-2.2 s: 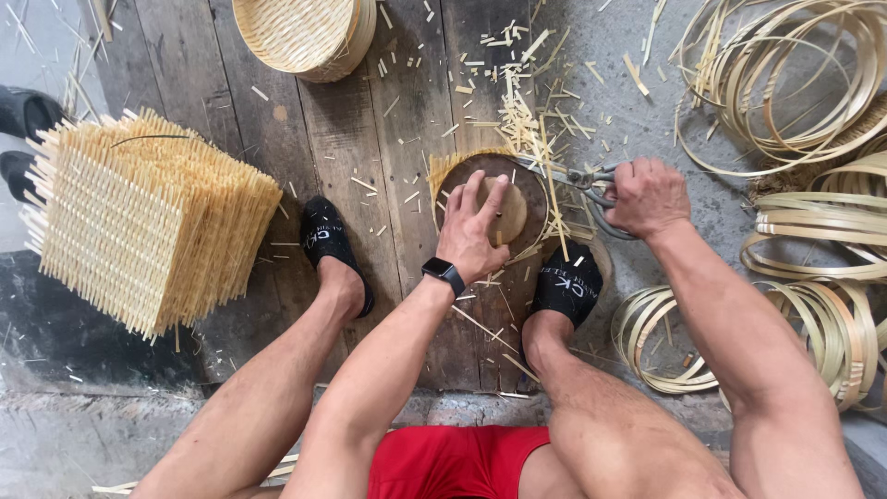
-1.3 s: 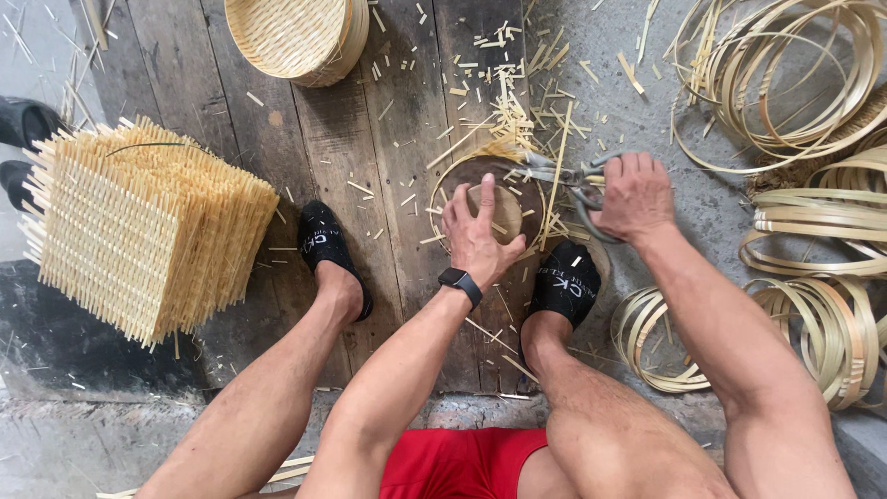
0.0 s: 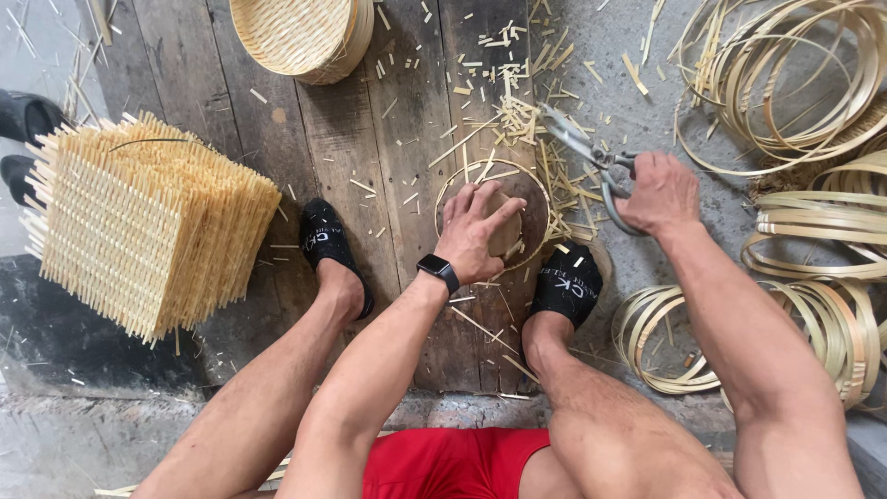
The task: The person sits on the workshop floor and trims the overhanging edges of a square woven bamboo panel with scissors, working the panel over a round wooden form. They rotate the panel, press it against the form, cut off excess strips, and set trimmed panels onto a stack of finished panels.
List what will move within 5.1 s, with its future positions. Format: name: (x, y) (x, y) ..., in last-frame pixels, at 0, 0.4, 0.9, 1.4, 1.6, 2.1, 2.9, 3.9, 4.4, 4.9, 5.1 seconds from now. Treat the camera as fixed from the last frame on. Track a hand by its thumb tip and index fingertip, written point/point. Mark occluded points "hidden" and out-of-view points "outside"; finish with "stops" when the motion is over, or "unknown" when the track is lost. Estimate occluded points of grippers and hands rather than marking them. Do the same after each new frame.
large metal scissors: (599, 161) (586, 170) (623, 152) stops
round wooden form: (493, 216) (495, 214) (506, 223) (506, 227) (500, 233) (489, 210) (503, 230) (493, 257) (485, 242) (476, 233) (470, 239)
round woven bamboo tray: (493, 215) (493, 215) (499, 226) (499, 228) (497, 232) (490, 208) (502, 201) (458, 197) (276, 14) (277, 4) (277, 2)
left hand: (491, 266)/(522, 204) (491, 263)/(522, 204) (494, 167)/(482, 167) (470, 164)/(464, 160) (447, 220)/(441, 217) (448, 238)/(454, 239) (492, 220)/(478, 201) (420, 253)/(443, 227) (302, 76)/(314, 59) stops
right hand: (605, 184)/(640, 173) (597, 190)/(627, 187) (535, 213)/(542, 206) (541, 219)/(556, 212) (541, 228)/(547, 223) (533, 227)/(531, 232) (496, 234)/(527, 202) (587, 259)/(564, 224) (605, 264)/(587, 227) (595, 265)/(588, 226) (589, 267)/(583, 226)

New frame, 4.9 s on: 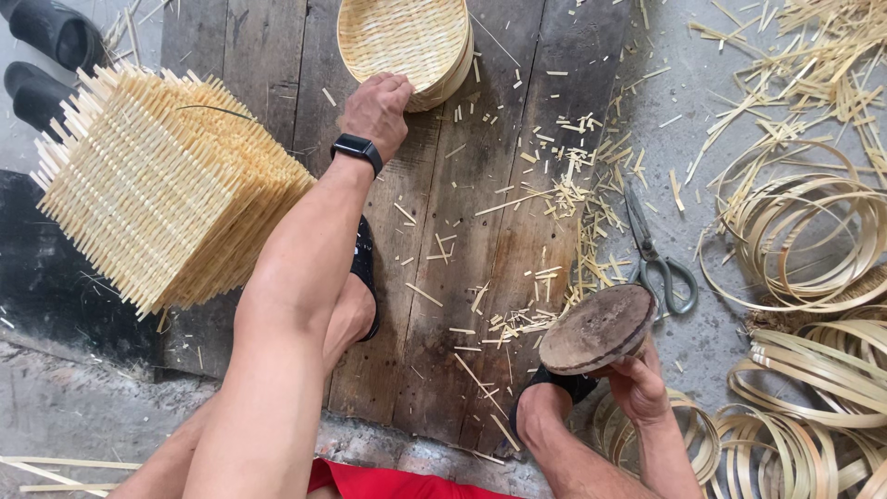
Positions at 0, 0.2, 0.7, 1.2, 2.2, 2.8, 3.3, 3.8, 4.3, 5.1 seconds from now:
round wooden form: (596, 328) (591, 333) (587, 338) (550, 347) (451, 371) (451, 371) hidden hidden hidden hidden
round woven bamboo tray: (402, 33) (402, 32) (404, 29) (398, 61) stops
woven bamboo panel: (133, 197) (133, 197) (133, 197) (133, 197) (133, 183) (432, 208) (500, 263) (496, 263) (505, 265) (500, 271)
left hand: (391, 97)/(410, 83) (390, 97)/(407, 87) (416, 96)/(439, 68) (481, 180)/(483, 142) (196, 256)/(139, 208) (404, 300)/(430, 282) (450, 260)/(434, 245) (447, 257)/(429, 238) (482, 294)/(464, 255) (552, 288)/(534, 250)
right hand: (619, 357)/(615, 316) (614, 358)/(611, 315) (601, 361)/(596, 312) (597, 328)/(557, 299) (532, 302)/(527, 311) (586, 305)/(558, 297) (542, 283)/(553, 275) (625, 274)/(644, 267) (718, 304)/(733, 302) outside

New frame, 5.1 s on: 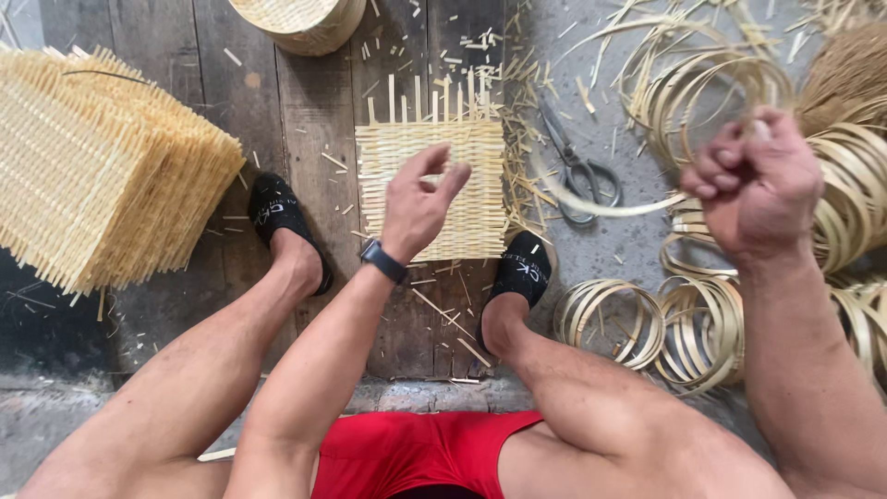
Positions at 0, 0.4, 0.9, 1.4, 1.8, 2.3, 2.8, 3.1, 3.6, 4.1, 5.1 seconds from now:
thin bamboo hoop: (649, 118) (539, 172) (494, 241) (514, 314) (445, 202) (457, 217) (438, 217) (426, 161) (402, 153) (435, 166) (431, 192)
left hand: (466, 169)/(448, 145) (430, 142)/(459, 137) (484, 192)/(484, 173) (416, 134)/(436, 222) (303, 116)/(363, 138) (369, 129)/(362, 174) (372, 122)/(353, 152) (313, 121)/(327, 165) (291, 129)/(312, 166) (340, 166)/(359, 199) (379, 191)/(374, 181)
right hand: (753, 128)/(756, 134) (647, 134)/(665, 113) (505, 193)/(503, 164) (450, 229)/(472, 225) (587, 94)/(543, 109) (549, 141)/(509, 154) (533, 150)/(519, 194) (543, 143)/(496, 177) (532, 164)/(472, 186) (537, 155)/(514, 177) (485, 184)/(491, 180)

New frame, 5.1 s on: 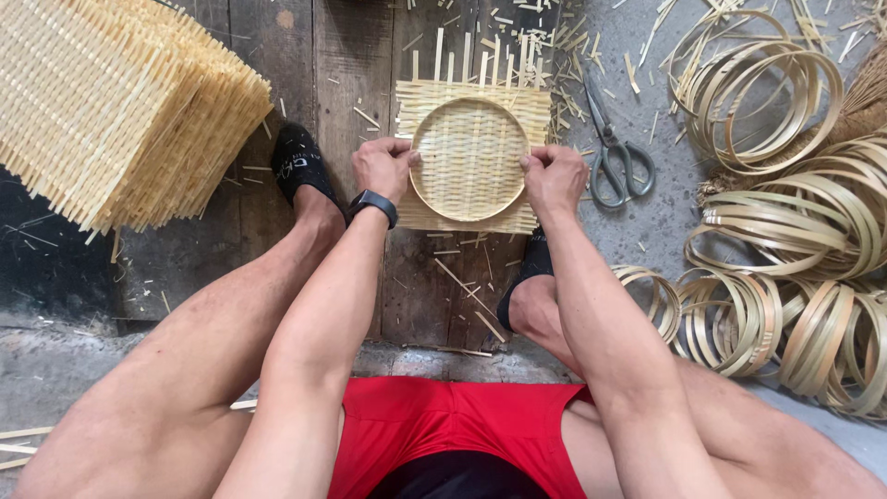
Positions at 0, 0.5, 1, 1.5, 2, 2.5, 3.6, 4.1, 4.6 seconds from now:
large metal scissors: (610, 141) (610, 141) (610, 141) (610, 141) (610, 141) (610, 141) (609, 147) (608, 169) (557, 172)
round wooden form: hidden hidden hidden hidden hidden hidden (492, 173) (484, 151) (492, 157)
woven bamboo panel: (470, 155) (470, 155) (470, 155) (486, 123) (502, 122) (482, 156) (498, 169) (492, 150) (496, 160)
thin bamboo hoop: (470, 159) (470, 160) (467, 163) (485, 147) (491, 146) (477, 160) (492, 173) (484, 151) (491, 159)
left hand: (415, 153)/(410, 142) (414, 155)/(406, 146) (414, 152)/(405, 144) (467, 113)/(467, 97) (477, 95)/(480, 85) (471, 85)/(467, 96) (473, 212)/(481, 201) (507, 182)/(503, 125) (519, 186)/(494, 133)
right hand: (527, 156)/(533, 152) (527, 154)/(532, 149) (531, 148)/(535, 147) (444, 224)/(456, 153) (455, 200)/(449, 153) (502, 85)/(497, 93) (623, 183)/(631, 172) (607, 188)/(619, 177) (570, 192)/(598, 170)

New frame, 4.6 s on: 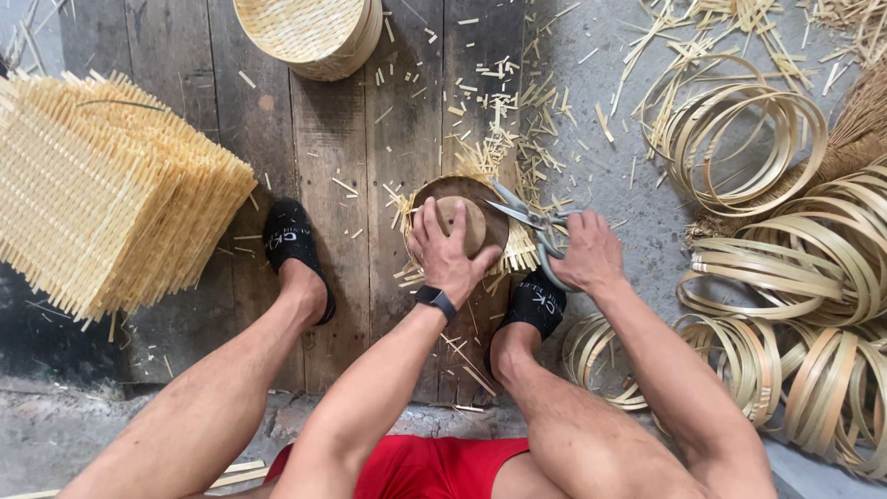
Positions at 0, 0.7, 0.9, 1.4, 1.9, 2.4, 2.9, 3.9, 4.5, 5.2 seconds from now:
large metal scissors: (538, 223) (544, 215) (534, 214) (536, 212) (543, 212) (543, 211) (535, 201) (538, 211) stops
left hand: (491, 248)/(459, 201) (477, 263)/(484, 212) (474, 268)/(490, 219) (486, 252)/(455, 197) (482, 260)/(474, 204) (494, 259)/(463, 194) (467, 271)/(484, 207) (468, 280)/(498, 222) (476, 270)/(492, 209) (462, 282)/(506, 233)
right hand: (544, 249)/(571, 227) (569, 227)/(580, 218) (562, 225)/(572, 215) (562, 223)/(572, 215) (568, 222)/(580, 213) (557, 228)/(579, 213) (550, 224)/(573, 210) (568, 223)/(574, 215) (564, 223)/(582, 215) (570, 209)/(583, 212)

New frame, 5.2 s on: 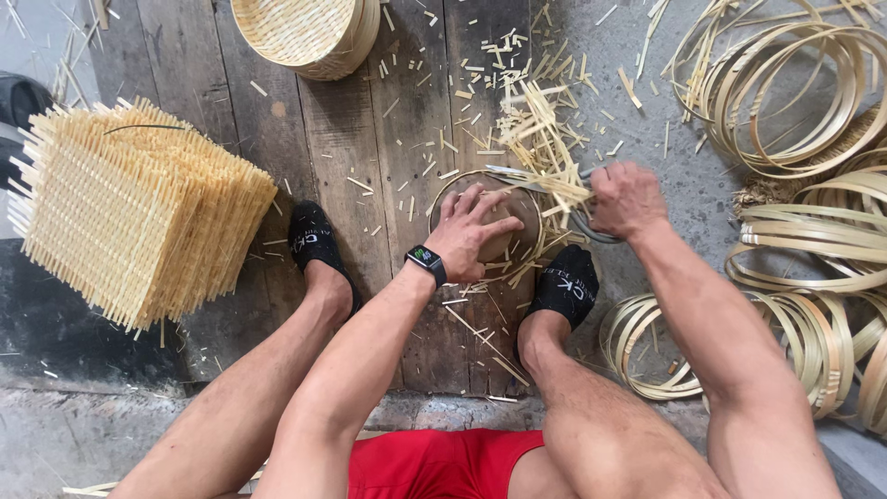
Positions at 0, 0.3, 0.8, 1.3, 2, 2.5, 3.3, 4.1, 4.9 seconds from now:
large metal scissors: (565, 189) (558, 190) (661, 141) (666, 152) stops
round wooden form: (485, 225) (490, 227) (489, 223) (491, 241) (488, 244) (489, 213) (522, 223) (584, 229) (598, 237)
woven bamboo panel: (485, 225) (490, 227) (489, 223) (491, 238) (488, 242) (489, 213) (512, 206) (455, 189) outside
thin bamboo hoop: (485, 225) (490, 227) (489, 223) (491, 238) (488, 242) (489, 213) (512, 206) (455, 189) outside
left hand: (482, 273)/(523, 219) (496, 269)/(523, 214) (510, 250)/(486, 194) (498, 177)/(488, 177) (450, 222)/(443, 216) (448, 241)/(453, 242) (505, 230)/(495, 198) (420, 232)/(409, 208) (302, 49)/(316, 36)
right hand: (595, 187)/(610, 189) (590, 199)/(601, 182) (646, 190)/(698, 166) (530, 220)/(533, 217) (538, 235)/(544, 228) (531, 241)/(525, 242) (497, 245)/(533, 209) (612, 256)/(590, 225) (620, 261)/(603, 236)

